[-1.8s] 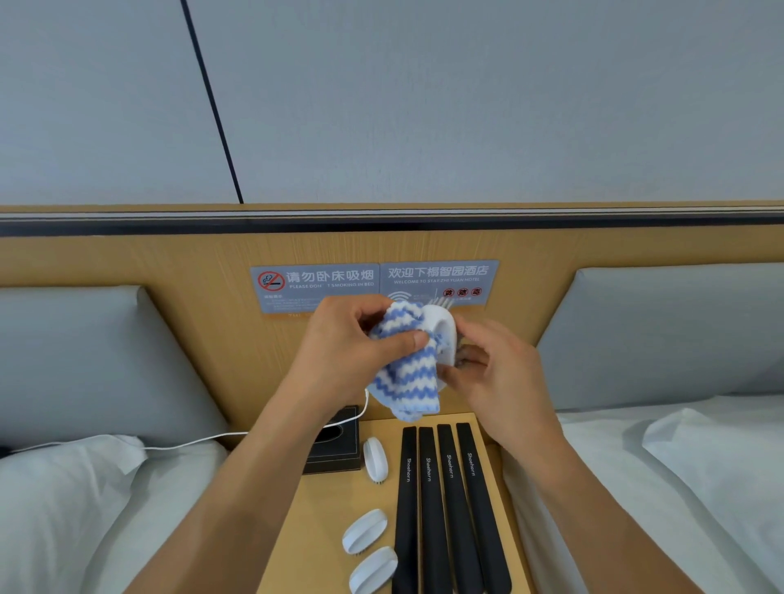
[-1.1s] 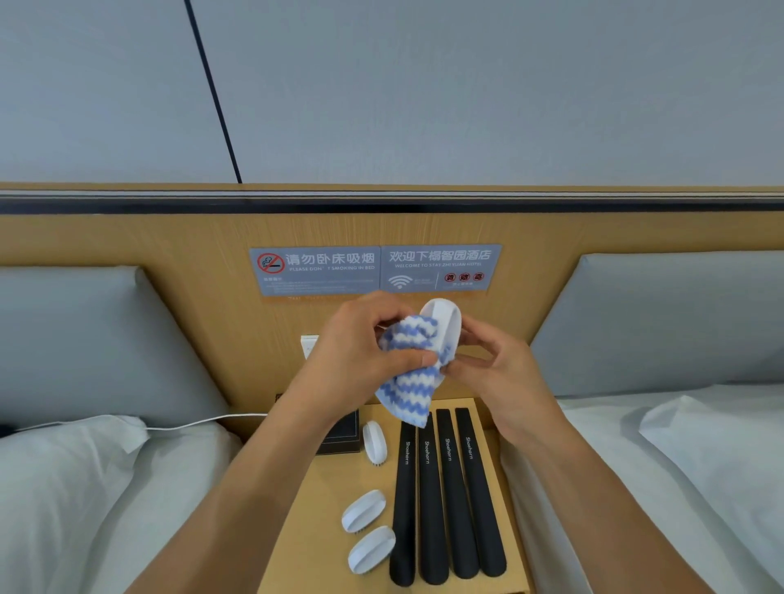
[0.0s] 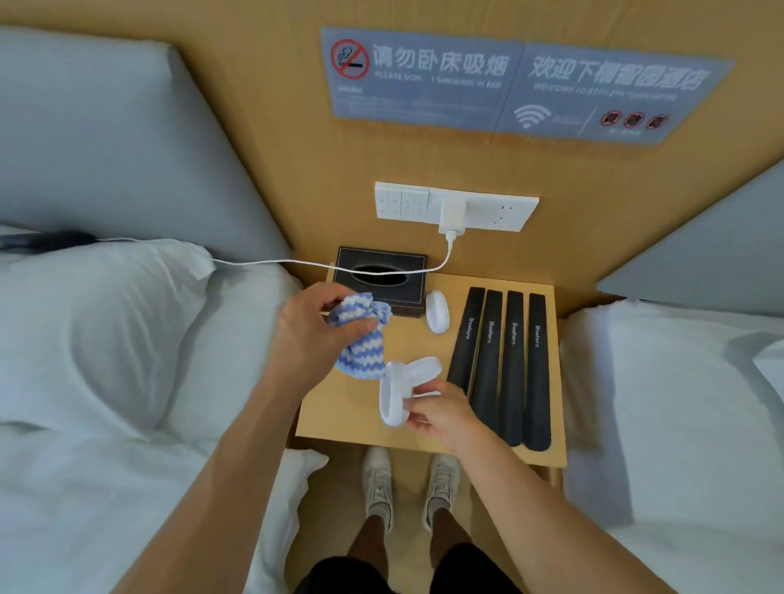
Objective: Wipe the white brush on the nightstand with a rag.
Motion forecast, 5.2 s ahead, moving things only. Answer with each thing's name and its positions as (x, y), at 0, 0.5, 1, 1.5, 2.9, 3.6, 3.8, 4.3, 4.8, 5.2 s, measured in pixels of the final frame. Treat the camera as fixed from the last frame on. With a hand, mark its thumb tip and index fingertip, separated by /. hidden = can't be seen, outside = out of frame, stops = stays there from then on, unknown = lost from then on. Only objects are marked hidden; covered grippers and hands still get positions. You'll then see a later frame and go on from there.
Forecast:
blue and white striped rag: (361, 338) (315, 361) (296, 378) (329, 342) (682, 192) (629, 122) (588, 128) (609, 112) (628, 94) (591, 137)
white oval brush: (393, 393) (352, 392) (326, 407) (326, 407) hidden hidden hidden hidden hidden hidden
left hand: (376, 316)/(359, 302) (323, 337)/(310, 326) (299, 353)/(288, 344) (336, 318)/(327, 308) (610, 124)/(656, 109) outside outside outside outside outside
right hand: (398, 410)/(408, 394) (362, 404)/(373, 398) (372, 397)/(378, 386) (366, 345)/(360, 334) (721, 138)/(753, 88) (757, 60)/(747, 53) (752, 110)/(764, 124) outside outside outside

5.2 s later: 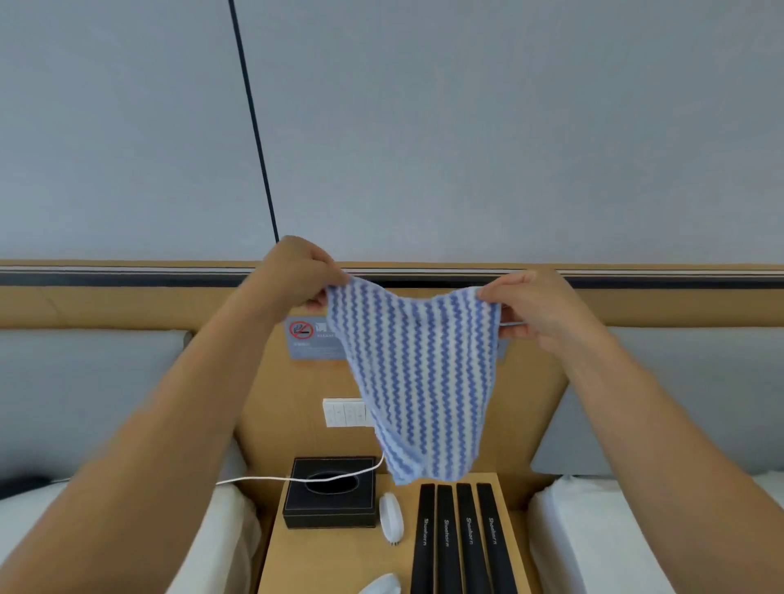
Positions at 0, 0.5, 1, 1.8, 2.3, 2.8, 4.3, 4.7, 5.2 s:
blue and white striped rag: (420, 374) (425, 367) (421, 407) (415, 391) (450, 383) (411, 368) (433, 363) (436, 436) (425, 394)
left hand: (343, 280)/(340, 287) (355, 320)/(347, 326) (423, 326)/(412, 331) (418, 315)/(425, 322) (427, 351)/(437, 306) (397, 318)/(386, 318) (397, 284)/(406, 324) (407, 426)/(405, 417) (395, 357)/(384, 353)
right hand: (475, 295)/(475, 297) (469, 312)/(471, 315) (432, 332)/(426, 325) (433, 339)/(426, 315) (455, 319)/(439, 310) (462, 321)/(456, 326) (483, 275)/(440, 306) (455, 411)/(445, 408) (455, 373)/(458, 358)

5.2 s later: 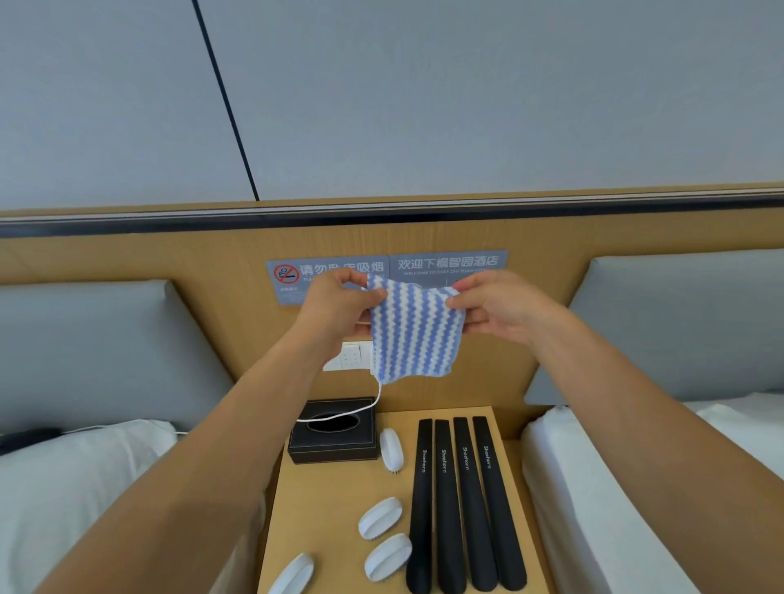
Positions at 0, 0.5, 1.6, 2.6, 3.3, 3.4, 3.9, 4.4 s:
blue and white striped rag: (415, 329) (411, 314) (375, 347) (312, 491) (316, 483) stops
white oval brush: (292, 576) (292, 576) (292, 576) (292, 576) (292, 576) (292, 576) (292, 576) (300, 558)
left hand: (382, 293)/(371, 289) (381, 296)/(379, 275) (334, 332)/(334, 319) (282, 471)/(278, 456) (332, 505)/(334, 481) (338, 509)/(339, 484) (323, 512)/(311, 497) (293, 560)/(286, 550)
right hand: (445, 307)/(448, 292) (447, 284)/(446, 271) (411, 332)/(417, 320) (343, 464)/(346, 451) (366, 488)/(358, 480) (367, 489)/(359, 481) (375, 511)/(363, 503) (385, 510)/(375, 506)

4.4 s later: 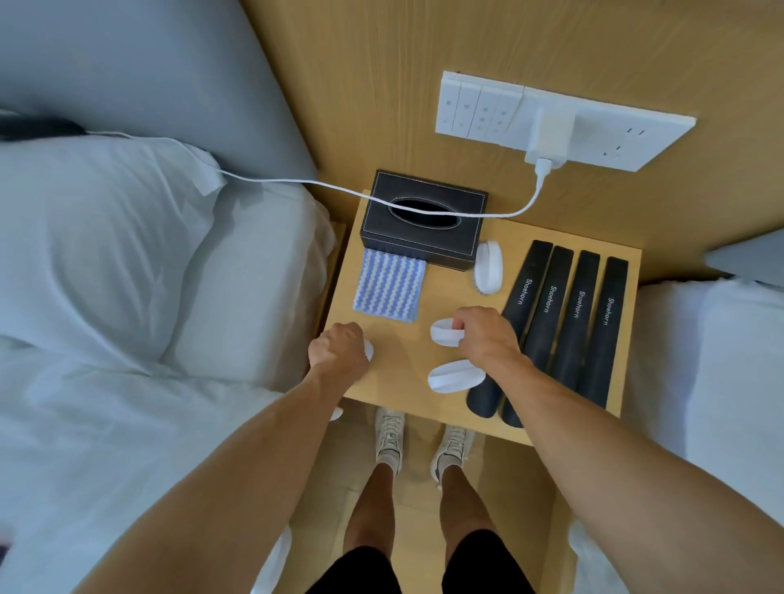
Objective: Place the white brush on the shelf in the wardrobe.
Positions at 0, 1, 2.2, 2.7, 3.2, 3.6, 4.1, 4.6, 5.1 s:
white oval brush: (448, 332) outside hidden hidden hidden hidden hidden hidden hidden
left hand: (356, 351)/(348, 337) outside unknown
right hand: (469, 337)/(457, 328) outside unknown

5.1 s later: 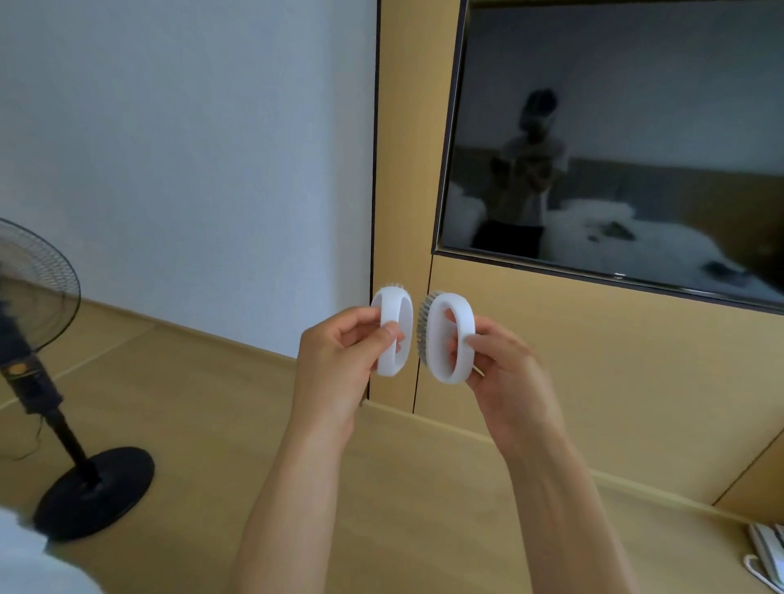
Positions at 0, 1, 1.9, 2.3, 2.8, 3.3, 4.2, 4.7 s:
white oval brush: (393, 329) (294, 197) (197, 169) (155, 162) (112, 143) (58, 141) outside outside
white oval brush: (446, 338) (315, 200) (214, 175) (172, 168) (123, 146) (71, 145) outside outside
left hand: (392, 327)/(395, 315) (292, 196)/(295, 192) (198, 168)/(197, 164) (157, 161)/(155, 157) (111, 142)/(110, 138) (57, 140)/(55, 137) outside outside
right hand: (467, 345)/(445, 327) (321, 200)/(315, 195) (218, 175)/(213, 170) (176, 169)/(172, 163) (127, 146)/(121, 140) (75, 145)/(69, 140) outside outside

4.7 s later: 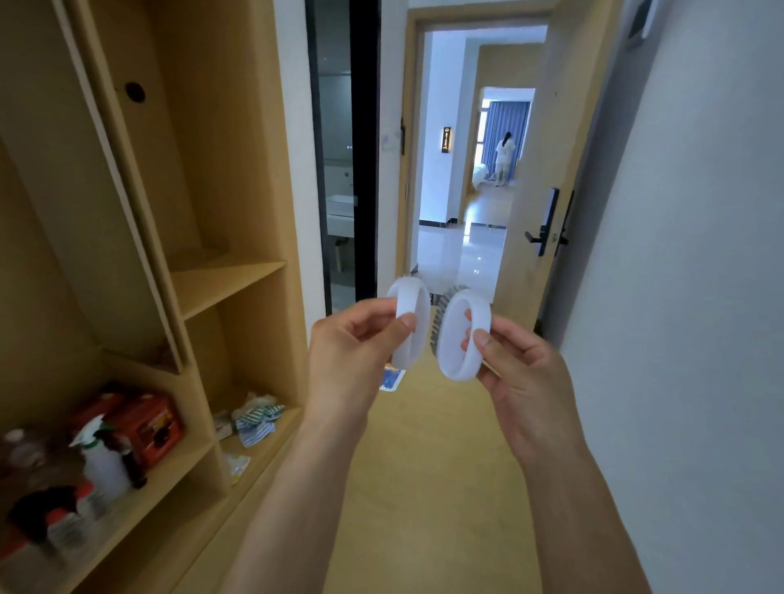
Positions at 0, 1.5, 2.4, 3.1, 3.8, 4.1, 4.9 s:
white oval brush: (408, 322) (277, 191) (193, 210) (170, 242) stops
white oval brush: (461, 333) (293, 195) (210, 207) (180, 245) (176, 253) stops
left hand: (409, 318)/(409, 303) (276, 187)/(271, 183) (187, 201)/(185, 203) (163, 234)/(165, 238) stops
right hand: (476, 337)/(471, 312) (296, 190)/(292, 187) (209, 202)/(205, 201) (180, 239)/(174, 241) (177, 247)/(172, 250) stops

